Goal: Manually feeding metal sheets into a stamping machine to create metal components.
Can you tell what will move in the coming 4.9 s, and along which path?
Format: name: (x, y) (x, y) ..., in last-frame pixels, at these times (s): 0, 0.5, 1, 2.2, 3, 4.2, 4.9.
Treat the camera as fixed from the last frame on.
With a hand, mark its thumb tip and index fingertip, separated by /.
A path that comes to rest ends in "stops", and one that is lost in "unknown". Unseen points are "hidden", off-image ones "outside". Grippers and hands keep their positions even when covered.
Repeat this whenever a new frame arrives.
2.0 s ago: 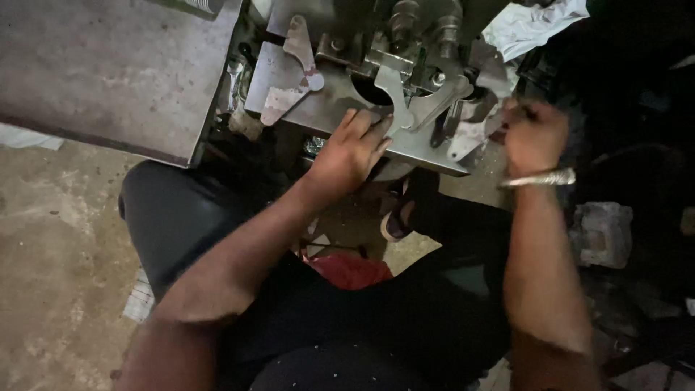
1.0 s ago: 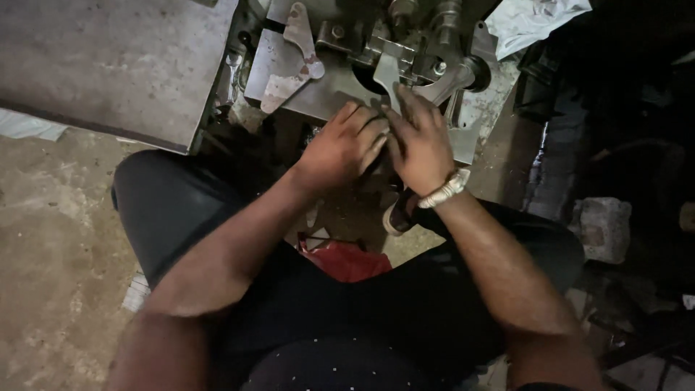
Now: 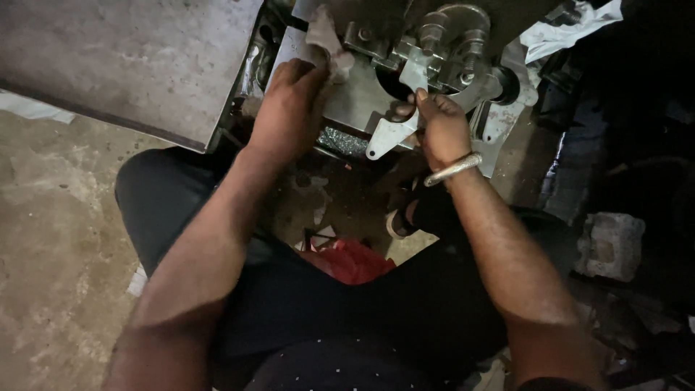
flat notched metal plate: (408, 112) (467, 121) (508, 84) (508, 84) (508, 84) hidden hidden
flat notched metal plate: (329, 56) (412, 101) (415, 98) (401, 108) (407, 119) (520, 76) (520, 76)
flat notched metal plate: hidden (319, 63) (319, 63) (321, 58) (383, 102) (405, 87) (401, 107)
left hand: (326, 90)/(326, 67) (396, 138)/(406, 112) (392, 140)/(401, 111) (317, 101)/(311, 77) (365, 148)/(371, 123) (391, 143)/(401, 113) (319, 144)/(318, 94)
right hand: (421, 91)/(411, 100) (484, 115)/(485, 113) (525, 75)/(537, 70) (416, 86)/(408, 93) (422, 112)/(419, 111) (413, 138)/(406, 100) (414, 93)/(406, 102)

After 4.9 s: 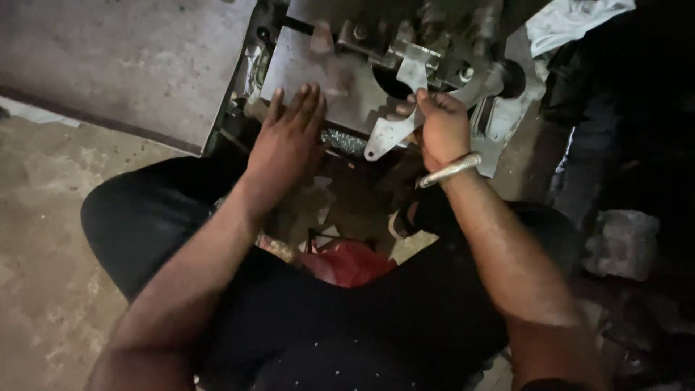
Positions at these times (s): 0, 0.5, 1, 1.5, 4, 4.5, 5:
flat notched metal plate: (406, 109) (408, 114) (494, 118) (523, 89) hidden hidden hidden
flat notched metal plate: (330, 67) (341, 94) (424, 106) (439, 109) (256, 286) (265, 298) (356, 225)
left hand: (323, 147)/(322, 97) (325, 137)/(333, 107) (388, 141)/(401, 120) (406, 146)/(416, 118) unknown
right hand: (420, 94)/(412, 103) (420, 99)/(412, 104) (512, 111)/(518, 111) (550, 70)/(555, 68) (319, 287)/(314, 274) (329, 306)/(319, 291) (382, 235)/(373, 224)

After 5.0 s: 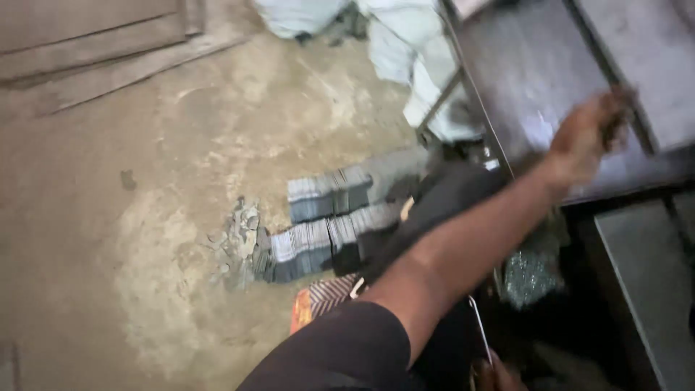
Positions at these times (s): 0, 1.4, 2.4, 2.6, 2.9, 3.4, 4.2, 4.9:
flat notched metal plate: (481, 331) outside outside outside outside outside hidden hidden
left hand: (608, 101)/(624, 105) (619, 164)/(611, 149) outside outside outside outside outside outside
right hand: (485, 360)/(486, 344) outside outside outside outside outside outside outside

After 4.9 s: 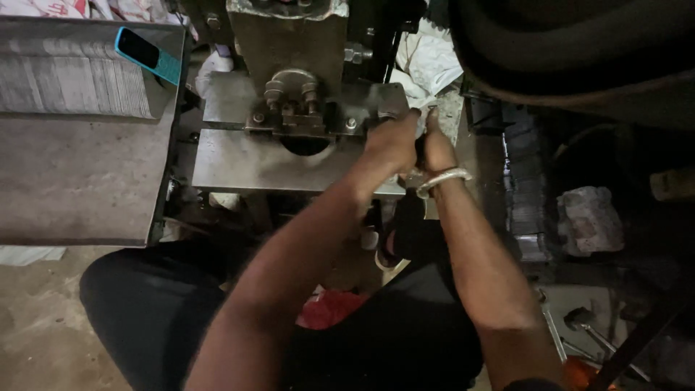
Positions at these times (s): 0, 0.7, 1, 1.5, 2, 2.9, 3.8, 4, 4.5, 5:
stack of punched metal plates: (397, 119) (393, 128) (392, 135) (390, 138) (390, 136) (388, 131) (387, 118) (387, 123) (431, 139) (403, 134)
left hand: (407, 164)/(411, 129) (391, 143)/(389, 102) (384, 129)/(393, 109) (383, 140)/(389, 110) (385, 139)/(394, 109) (380, 136)/(386, 106) (362, 127)/(352, 105) (330, 260)/(343, 202) (331, 266)/(332, 264) (318, 249)/(323, 226)
right hand: (436, 108)/(411, 119) (396, 137)/(405, 102) (388, 135)/(400, 108) (393, 134)/(397, 108) (386, 137)/(392, 110) (383, 133)/(400, 109) (369, 130)/(409, 121) (371, 134)/(411, 127) (409, 128)/(430, 128) (398, 130)/(421, 139)

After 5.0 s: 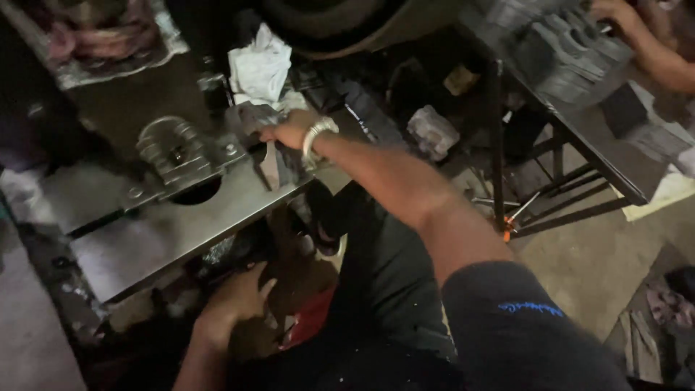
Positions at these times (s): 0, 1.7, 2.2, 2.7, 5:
stack of punched metal plates: (269, 139) (650, 96) outside hidden hidden
right hand: (262, 138)/(287, 134) (616, 117)/(657, 133) (677, 137)/outside unknown

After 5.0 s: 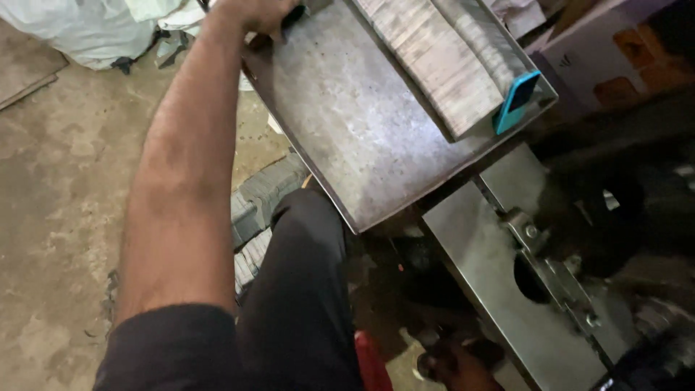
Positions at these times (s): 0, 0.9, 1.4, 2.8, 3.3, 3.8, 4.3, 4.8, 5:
stack of blank metal plates: (291, 15) (390, 158) (406, 160) (513, 208) (518, 209) (520, 205) (515, 242) stops
flat notched metal plate: hidden hidden hidden hidden hidden hidden (505, 198) (548, 279) (545, 321)
left hand: (282, 42)/(292, 9) (404, 149)/(379, 102) (407, 156)/(389, 105) (476, 213)/(489, 167) (472, 218)/(507, 190) (468, 238)/(503, 194) (476, 231)/(480, 212) (512, 308)/(539, 289) (513, 364)/(541, 346)
right hand: (433, 355)/(439, 338) (426, 368)/(435, 342) (431, 360)/(441, 336) outside/(461, 373) outside/(474, 371) outside/(465, 369) (448, 388)/(463, 360) (447, 383)/(460, 355) (443, 384)/(454, 362)

